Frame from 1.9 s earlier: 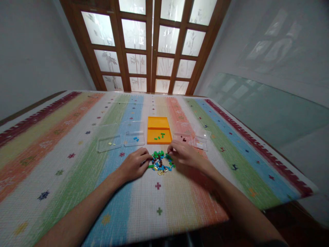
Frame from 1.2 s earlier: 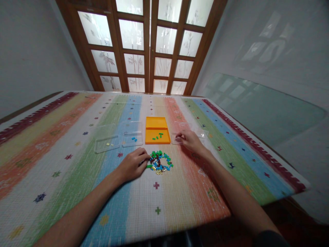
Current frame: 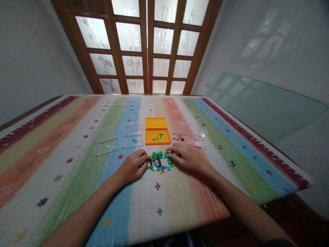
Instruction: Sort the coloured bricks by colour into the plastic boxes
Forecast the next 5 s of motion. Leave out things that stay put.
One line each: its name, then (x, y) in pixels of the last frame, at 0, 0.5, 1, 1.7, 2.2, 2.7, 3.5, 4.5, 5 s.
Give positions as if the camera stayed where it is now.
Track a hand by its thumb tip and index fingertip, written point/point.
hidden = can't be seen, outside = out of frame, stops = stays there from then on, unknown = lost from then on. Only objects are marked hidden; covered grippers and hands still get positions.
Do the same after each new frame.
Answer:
right hand: (169, 155)/(166, 154) (166, 158)/(163, 160) (167, 169)/(163, 168) (163, 175)/(162, 177) (159, 172)/(161, 176) (162, 171)/(160, 174) (166, 179)/(163, 175) (165, 179)/(165, 176) (164, 178)/(163, 178)

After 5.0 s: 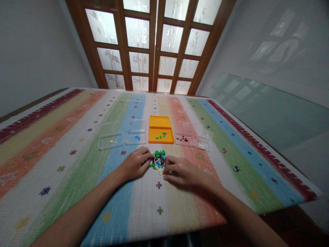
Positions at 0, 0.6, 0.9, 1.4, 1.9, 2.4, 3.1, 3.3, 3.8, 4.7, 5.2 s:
yellow brick: hidden (163, 172) (163, 172) (161, 172) hidden hidden (205, 139) (203, 141) (201, 143) stops
right hand: (165, 177)/(164, 178) (167, 174)/(163, 174) (170, 175)/(164, 174) (164, 175)/(162, 175) (156, 184)/(156, 189) (154, 185)/(156, 188) (205, 141)/(204, 142) (203, 141)/(201, 142) (203, 142)/(199, 142) (160, 176)/(163, 176) (161, 172)/(162, 174)

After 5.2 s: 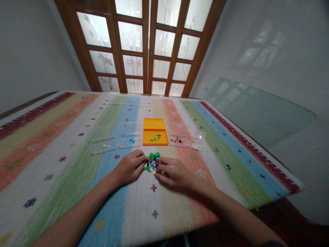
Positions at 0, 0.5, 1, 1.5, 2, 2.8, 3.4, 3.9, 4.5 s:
yellow brick: (155, 174) (193, 137) (197, 143) stops
left hand: (145, 162)/(149, 163) (144, 162)/(149, 163) (144, 162)/(149, 163) (143, 160)/(149, 162) (144, 169)/(145, 168) (145, 159)/(145, 162) (145, 164)/(146, 167) (148, 164)/(148, 164) (144, 172)/(145, 170)
right hand: (156, 175)/(157, 176) (194, 137)/(193, 138) (198, 143)/(197, 145) (186, 141)/(184, 143) (173, 157)/(171, 160) (171, 160)/(169, 161) (168, 160)/(166, 161) stops

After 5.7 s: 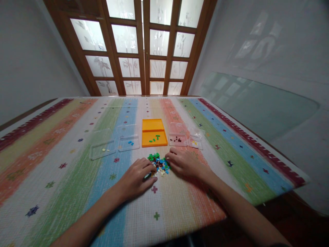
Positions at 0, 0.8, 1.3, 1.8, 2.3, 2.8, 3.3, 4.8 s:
cream brick: hidden (157, 175) (157, 174) (156, 172) (156, 171) (156, 169) (149, 158) (106, 145)
left hand: (156, 177)/(157, 175) (157, 177)/(159, 176) (157, 175)/(161, 177) (156, 172)/(158, 177) (158, 172)/(158, 178) (153, 176)/(156, 179) (148, 159)/(151, 161) (104, 142)/(108, 137)

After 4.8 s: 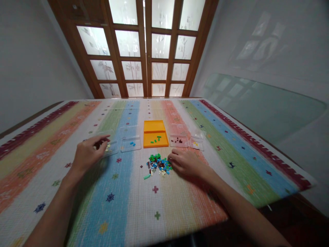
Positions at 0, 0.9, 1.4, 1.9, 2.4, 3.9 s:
light blue brick: hidden (157, 164) (129, 143) (130, 146) stops
left hand: (107, 142)/(110, 138) (154, 166)/(158, 167) (127, 144)/(128, 144) (124, 145)/(129, 144) (146, 165)/(147, 167) (151, 159)/(155, 154)

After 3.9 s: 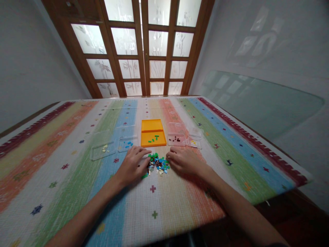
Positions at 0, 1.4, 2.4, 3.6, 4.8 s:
light blue brick: hidden (159, 159) (125, 144) stops
left hand: (149, 159)/(152, 154) (160, 160)/(162, 163) (125, 143)/(125, 146) (161, 162)/(162, 164) (162, 164)/(161, 165)
right hand: (170, 160)/(170, 161) (169, 158)/(170, 161) (165, 163)/(166, 166) (170, 153)/(170, 156) (170, 154)/(171, 157)

